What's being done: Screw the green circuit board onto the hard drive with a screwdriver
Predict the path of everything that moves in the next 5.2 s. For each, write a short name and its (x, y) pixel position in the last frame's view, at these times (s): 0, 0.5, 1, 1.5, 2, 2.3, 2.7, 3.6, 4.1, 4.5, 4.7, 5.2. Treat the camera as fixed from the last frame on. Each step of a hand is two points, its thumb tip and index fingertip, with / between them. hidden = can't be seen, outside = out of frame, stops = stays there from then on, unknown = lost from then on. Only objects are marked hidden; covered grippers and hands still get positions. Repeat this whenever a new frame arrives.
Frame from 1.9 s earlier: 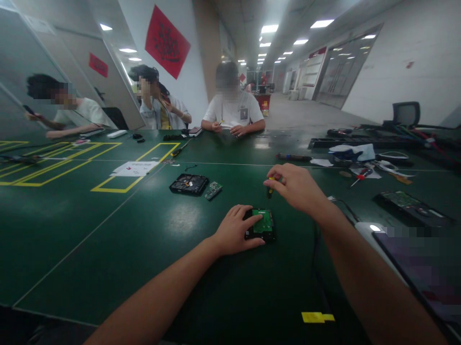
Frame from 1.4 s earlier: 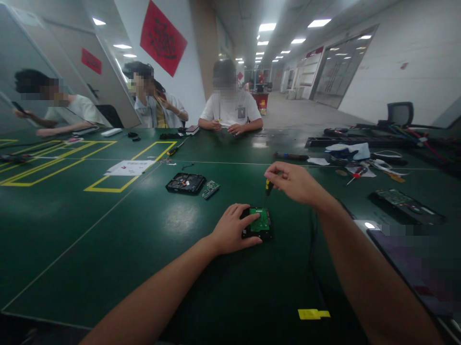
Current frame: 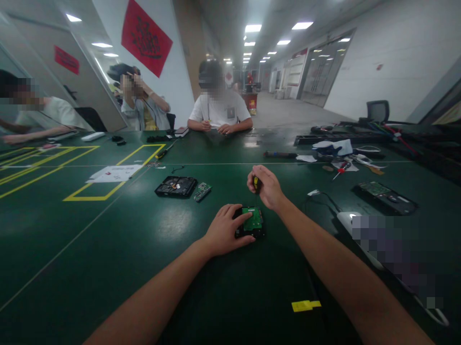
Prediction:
right hand: (255, 166)/(255, 176) (262, 166)/(259, 176) (258, 168)/(258, 174) (256, 176)/(254, 181) (255, 177)/(258, 178) (255, 181)/(256, 182) stops

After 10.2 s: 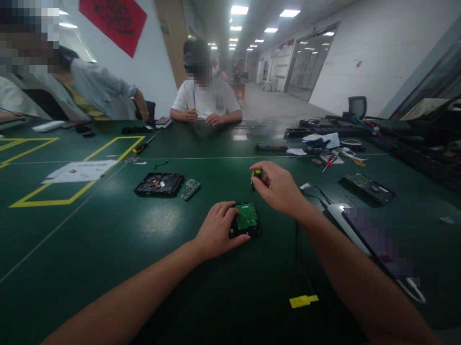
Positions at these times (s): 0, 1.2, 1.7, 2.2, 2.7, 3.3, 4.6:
yellow and black screwdriver: (254, 186) (245, 194) stops
right hand: (255, 178)/(250, 170) (247, 185)/(245, 181) (248, 184)/(246, 180) (248, 187)/(244, 177) (249, 190)/(242, 186) (245, 189)/(243, 180) (249, 185)/(249, 183)

